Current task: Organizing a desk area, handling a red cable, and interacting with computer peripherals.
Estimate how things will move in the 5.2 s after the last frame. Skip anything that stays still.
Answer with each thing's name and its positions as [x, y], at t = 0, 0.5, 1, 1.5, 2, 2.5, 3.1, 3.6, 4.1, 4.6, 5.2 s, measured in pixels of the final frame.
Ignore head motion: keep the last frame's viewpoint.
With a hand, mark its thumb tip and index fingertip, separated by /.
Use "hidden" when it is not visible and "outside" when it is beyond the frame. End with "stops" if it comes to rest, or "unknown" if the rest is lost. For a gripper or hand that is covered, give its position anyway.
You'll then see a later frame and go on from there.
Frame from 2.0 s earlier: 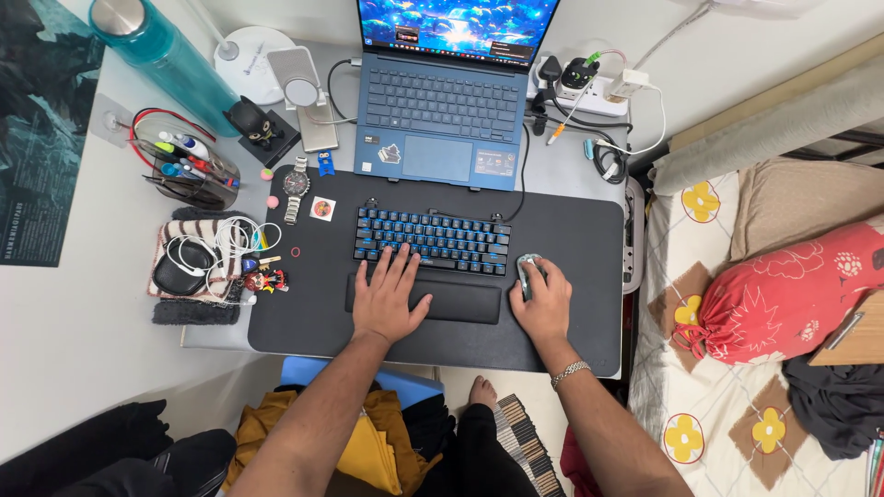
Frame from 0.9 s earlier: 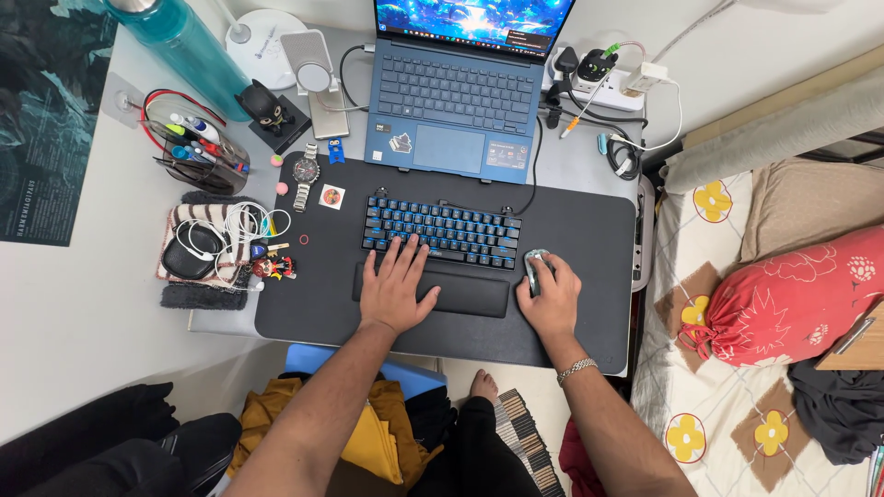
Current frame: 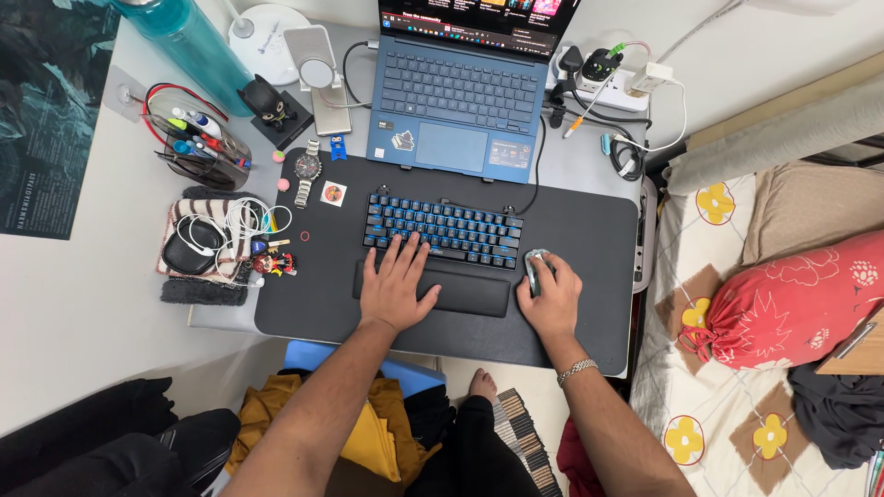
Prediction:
left hand: [434, 287]/[424, 244] [435, 286]/[425, 244] [434, 288]/[424, 245] [434, 287]/[424, 245] [437, 286]/[424, 244] [436, 286]/[424, 245] [437, 284]/[423, 242] [438, 282]/[425, 239] [455, 479]/[430, 439] outside outside
right hand: [527, 280]/[534, 259] [527, 280]/[533, 260] [526, 280]/[536, 257] [527, 278]/[536, 257] [534, 276]/[542, 255] [533, 276]/[541, 253] [531, 275]/[540, 255] [529, 276]/[534, 258] [536, 354]/[544, 318] [512, 439]/[506, 429] [494, 378]/[490, 367]

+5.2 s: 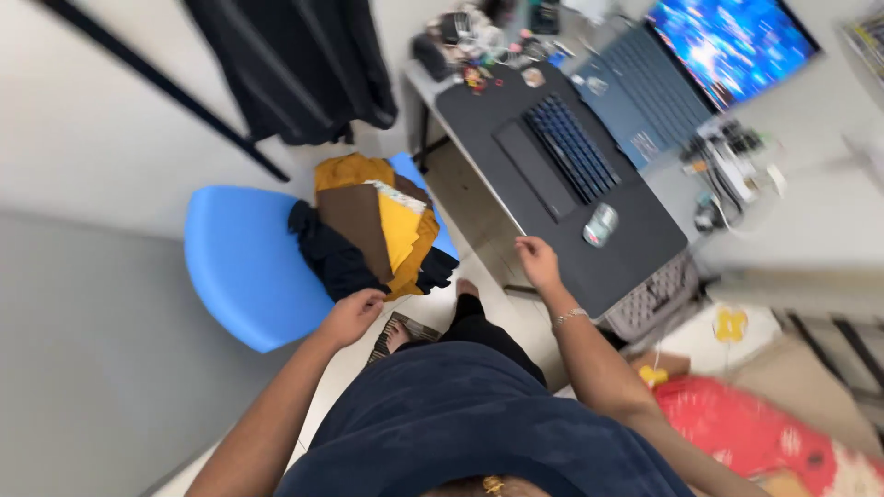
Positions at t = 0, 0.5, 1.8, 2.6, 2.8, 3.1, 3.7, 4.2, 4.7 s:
left hand: [383, 305]/[383, 294] [283, 375]/[276, 382] outside outside outside outside outside outside outside
right hand: [518, 245]/[518, 241] [372, 317]/[370, 318] outside outside outside outside outside outside outside

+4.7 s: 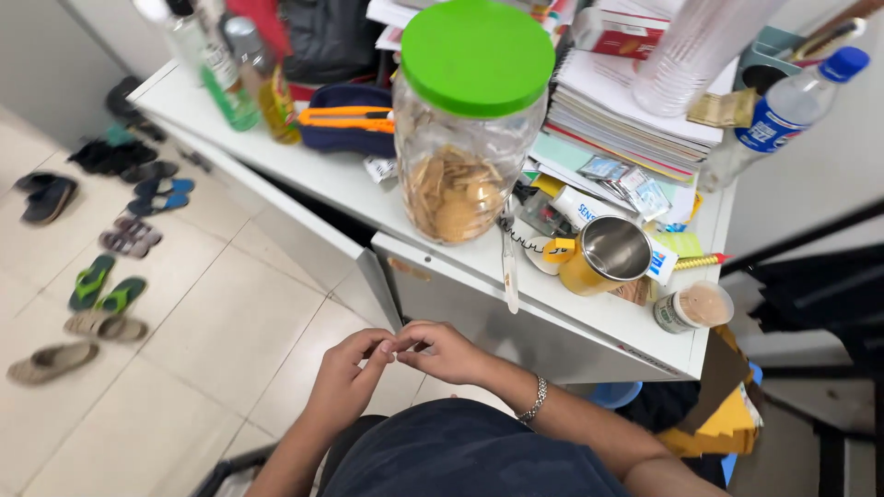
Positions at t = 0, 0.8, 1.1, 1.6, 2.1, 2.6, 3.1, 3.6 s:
left hand: [388, 344]/[394, 342] [458, 398]/[464, 398] [578, 447]/[553, 447] outside outside outside outside outside
right hand: [399, 357]/[391, 350] [470, 405]/[468, 386] [593, 445]/[590, 426] outside outside outside outside outside

